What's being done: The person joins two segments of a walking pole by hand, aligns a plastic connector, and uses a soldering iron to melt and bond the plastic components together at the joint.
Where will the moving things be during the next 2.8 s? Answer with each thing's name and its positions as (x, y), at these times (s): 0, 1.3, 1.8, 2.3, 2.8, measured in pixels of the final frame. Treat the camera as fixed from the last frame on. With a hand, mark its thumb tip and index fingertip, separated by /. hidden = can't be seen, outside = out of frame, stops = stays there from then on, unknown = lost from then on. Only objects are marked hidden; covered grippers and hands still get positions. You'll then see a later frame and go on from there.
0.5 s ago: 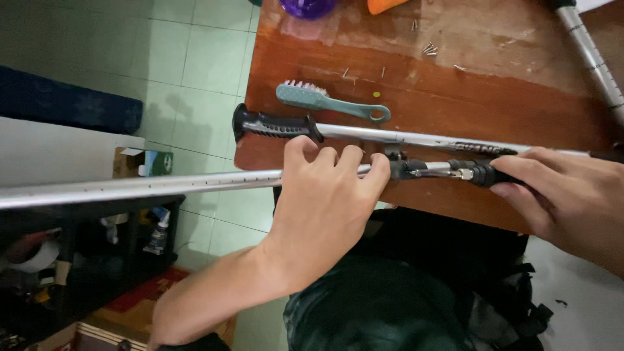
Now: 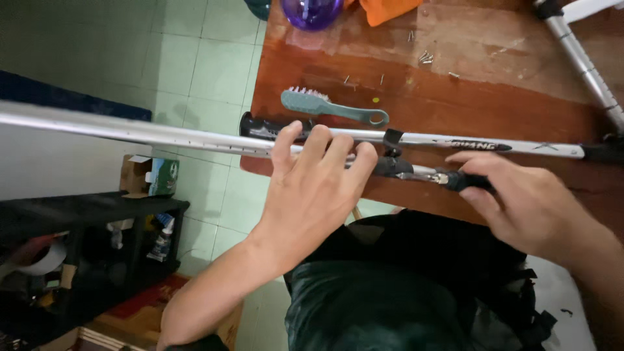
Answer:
silver pole with black clamp and end connector: (258, 148) (214, 59) (226, 137) (231, 150) (235, 159)
left hand: (345, 148)/(355, 157) (79, 84)/outside (176, 142)/(236, 141) (185, 149)/(236, 147) (184, 156)/(234, 155)
right hand: (468, 193)/(461, 169) (447, 193)/(472, 170) (487, 209)/(484, 177) (458, 194)/(457, 175) (459, 190)/(453, 175)

